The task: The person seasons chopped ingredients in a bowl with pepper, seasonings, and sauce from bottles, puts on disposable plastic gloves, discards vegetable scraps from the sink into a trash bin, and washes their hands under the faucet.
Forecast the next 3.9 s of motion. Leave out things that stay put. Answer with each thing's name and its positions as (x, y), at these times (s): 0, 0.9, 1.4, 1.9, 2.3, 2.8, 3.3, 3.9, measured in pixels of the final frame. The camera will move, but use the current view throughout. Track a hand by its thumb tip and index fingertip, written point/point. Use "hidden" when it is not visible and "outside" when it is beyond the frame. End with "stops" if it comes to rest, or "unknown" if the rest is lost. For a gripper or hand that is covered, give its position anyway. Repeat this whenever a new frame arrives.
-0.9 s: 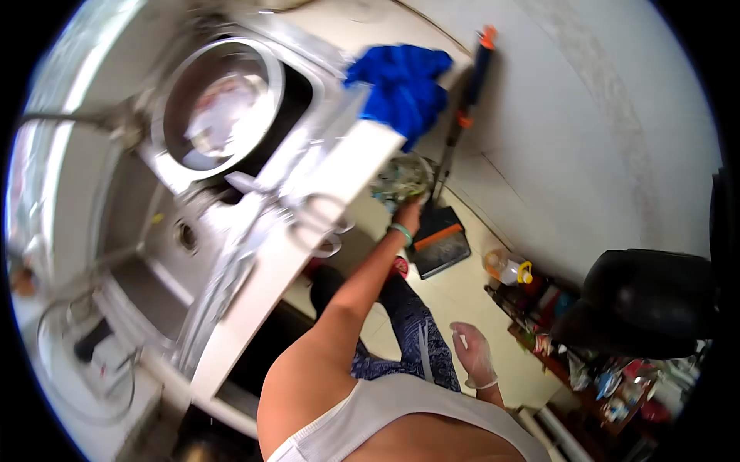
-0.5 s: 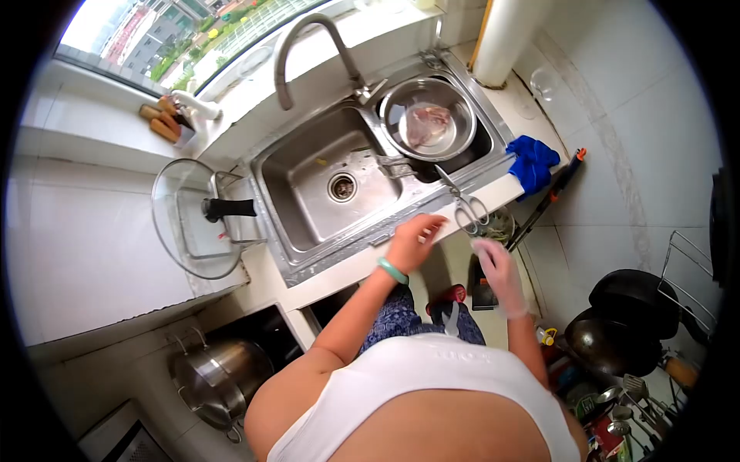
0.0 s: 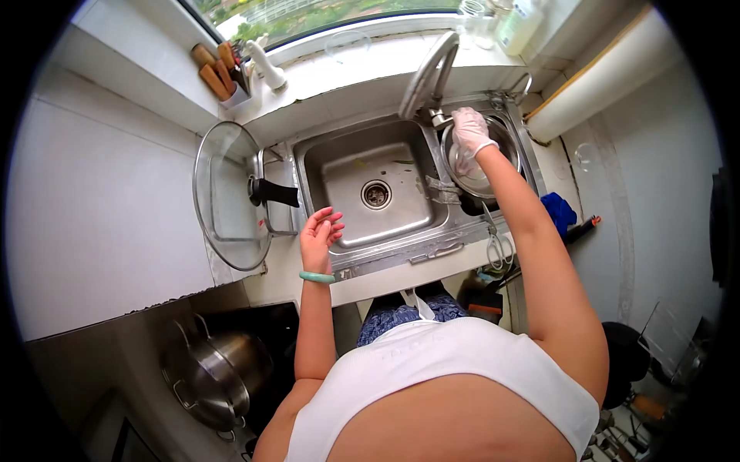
metal faucet lever handle: (449, 120) (451, 124) (451, 124) (451, 124) (454, 114) (462, 109) hidden hidden
left hand: (327, 220)/(331, 209) (349, 237)/(350, 228) (354, 242)/(355, 233) (445, 153)/(450, 146) (446, 105)/(452, 118) (429, 203)/(433, 192) (358, 384)/(353, 372) outside
right hand: (457, 124)/(457, 115) (391, 157)/(359, 161) (361, 193)/(360, 178) (401, 212)/(396, 197) (429, 213)/(424, 201) (412, 210)/(402, 207) (392, 199)/(386, 188) outside

